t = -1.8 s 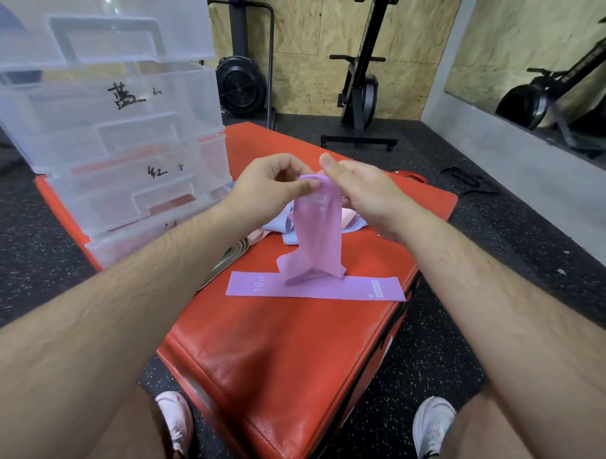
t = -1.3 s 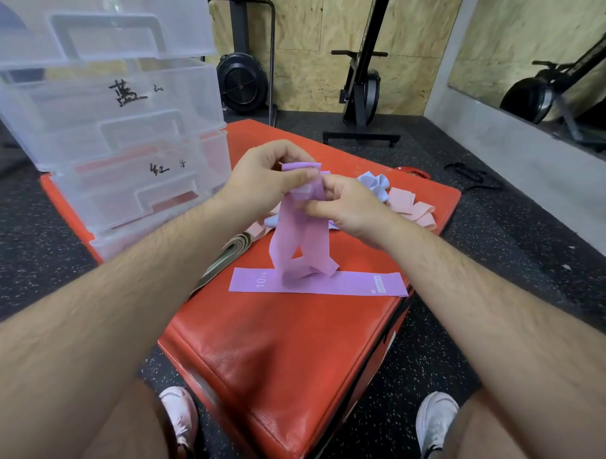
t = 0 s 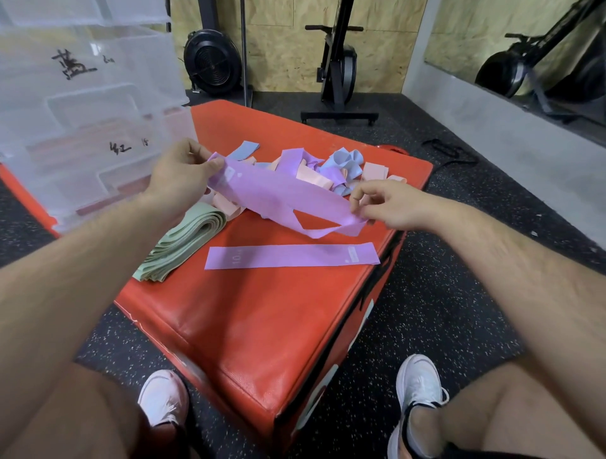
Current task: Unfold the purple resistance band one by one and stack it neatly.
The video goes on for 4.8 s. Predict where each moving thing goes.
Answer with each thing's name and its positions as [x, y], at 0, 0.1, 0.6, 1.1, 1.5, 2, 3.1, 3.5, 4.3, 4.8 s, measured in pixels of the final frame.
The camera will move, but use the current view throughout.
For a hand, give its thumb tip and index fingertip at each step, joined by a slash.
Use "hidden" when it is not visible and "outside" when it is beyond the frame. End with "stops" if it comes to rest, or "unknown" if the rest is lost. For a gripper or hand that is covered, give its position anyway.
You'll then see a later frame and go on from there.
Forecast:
purple resistance band: [287, 197] [288, 200] [295, 211] [298, 226] [298, 247] [298, 254] stops
purple resistance band: [291, 161] [291, 161] [291, 161] [291, 161] [291, 161] [291, 161] [291, 155] [287, 154] [280, 165] [273, 170]
left hand: [222, 157]/[211, 159] [224, 162]/[213, 164] [219, 186]/[207, 188] [225, 211]/[223, 208] [230, 233]/[220, 225] [228, 248]/[223, 246] [282, 177]/[282, 175] [270, 168]/[281, 149] [277, 145]/[260, 144] [265, 130]/[259, 139]
right hand: [364, 215]/[353, 215] [371, 210]/[351, 219] [365, 214]/[375, 216] [375, 223]/[372, 217] [376, 242]/[370, 230] [374, 248]/[366, 249] [306, 193]/[294, 190] [298, 172]/[278, 145] [285, 153]/[290, 154] [278, 176]/[281, 172]

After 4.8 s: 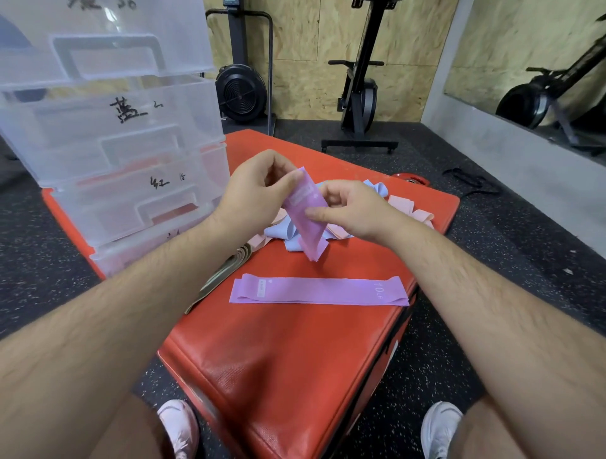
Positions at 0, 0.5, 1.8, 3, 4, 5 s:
purple resistance band: [309, 214] [313, 220] [320, 289] stops
purple resistance band: [354, 214] [354, 214] [354, 214] [337, 206] [330, 177] [337, 204]
left hand: [299, 171]/[293, 179] [251, 169]/[248, 179] [248, 282]/[246, 279] [327, 226]/[323, 234] [349, 191]/[333, 179] [328, 173]/[337, 182]
right hand: [308, 214]/[311, 210] [348, 252]/[369, 243] [394, 290]/[392, 287] [351, 215]/[342, 214] [351, 153]/[338, 142] [348, 187]/[343, 181]

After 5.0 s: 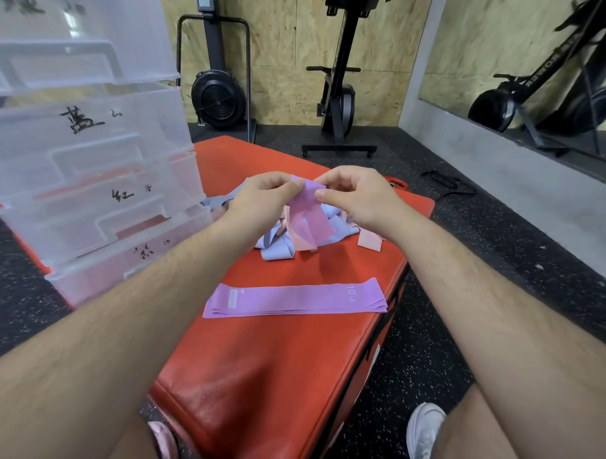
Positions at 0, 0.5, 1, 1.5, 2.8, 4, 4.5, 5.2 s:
purple resistance band: [309, 213] [308, 222] [285, 220] [282, 205] [301, 289] [328, 299] [312, 303] [271, 309]
left hand: [300, 181]/[309, 190] [293, 173]/[292, 191] [260, 191]/[269, 177] [241, 172]/[242, 171] [212, 280]/[221, 277] [329, 311]/[332, 304] [302, 255]/[308, 269] [246, 283]/[247, 277]
right hand: [320, 195]/[316, 189] [302, 198]/[299, 191] [279, 210]/[272, 202] [296, 219]/[307, 219] [375, 280]/[370, 272] [392, 293]/[392, 289] [314, 284]/[318, 282] [276, 292]/[248, 297]

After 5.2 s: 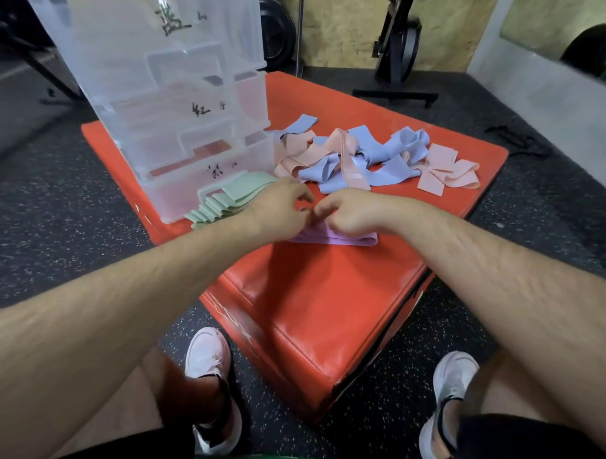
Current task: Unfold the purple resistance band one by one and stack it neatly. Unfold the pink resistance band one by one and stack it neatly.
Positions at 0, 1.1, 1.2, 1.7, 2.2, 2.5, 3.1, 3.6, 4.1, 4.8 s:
purple resistance band: [331, 235] [416, 210] [424, 209] [445, 190] [440, 195] [446, 194] [426, 195] stops
pink resistance band: [447, 169] [447, 169] [447, 169] [447, 169] [447, 169] [440, 163] [425, 144] [397, 130] [403, 106] [368, 193]
left hand: [308, 210]/[308, 205] [399, 210]/[404, 202] [402, 210]/[414, 192] [410, 182]/[424, 186] [417, 190]/[421, 190] [424, 189]/[425, 186] [407, 127]/[406, 123] [370, 105]/[371, 103] [351, 62]/[341, 80] [285, 146]/[289, 147]
right hand: [336, 220]/[308, 223] [431, 199]/[431, 179] [441, 201]/[441, 180] [462, 191]/[450, 189] [446, 185]/[433, 184] [455, 174]/[443, 173] [433, 134]/[413, 125] [400, 139]/[391, 117] [403, 81]/[399, 80] [371, 203]/[377, 201]

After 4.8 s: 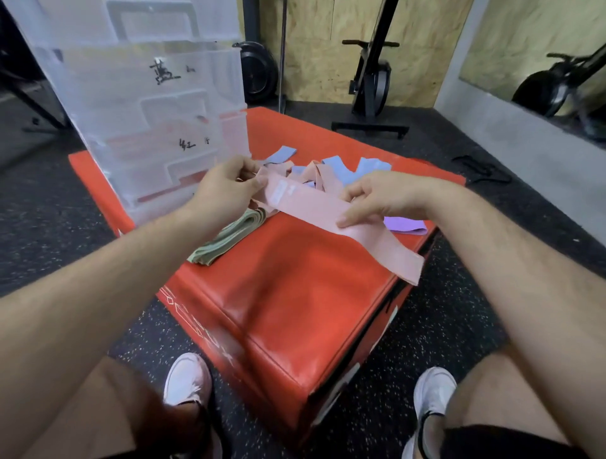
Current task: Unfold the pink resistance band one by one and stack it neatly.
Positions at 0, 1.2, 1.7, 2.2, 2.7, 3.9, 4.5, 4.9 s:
pink resistance band: [336, 216] [324, 250] stops
pink resistance band: [320, 175] [320, 175] [320, 175] [320, 175] [332, 181] [341, 159] [323, 168] [335, 193]
left hand: [263, 175]/[266, 176] [256, 246]/[257, 239] [279, 227]/[283, 224] [322, 200]/[330, 193] [322, 200]/[326, 193] [332, 128]/[333, 129] [286, 139]/[283, 144] [264, 164]/[258, 169]
right hand: [339, 225]/[345, 222] [387, 253]/[389, 250] [359, 222]/[360, 227] [345, 200]/[346, 210] [338, 204]/[334, 210] [345, 139]/[340, 142] [341, 186]/[346, 181] [392, 210]/[391, 202]

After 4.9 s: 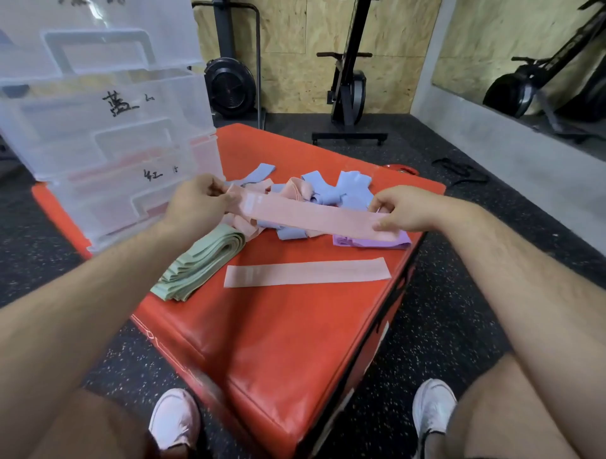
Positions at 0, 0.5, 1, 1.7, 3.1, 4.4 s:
pink resistance band: [312, 216] [313, 264] [308, 271] [315, 271] [307, 270] [307, 270]
pink resistance band: [273, 203] [273, 203] [273, 203] [273, 203] [293, 190] [276, 203]
left hand: [237, 189]/[231, 194] [231, 259]/[237, 249] [230, 269]/[234, 267] [263, 280]/[268, 274] [290, 216]/[293, 219] [263, 196]/[274, 202]
right hand: [374, 227]/[372, 219] [386, 255]/[377, 240] [374, 264]/[371, 261] [371, 278]/[358, 263] [322, 216]/[310, 217] [288, 211]/[289, 207]

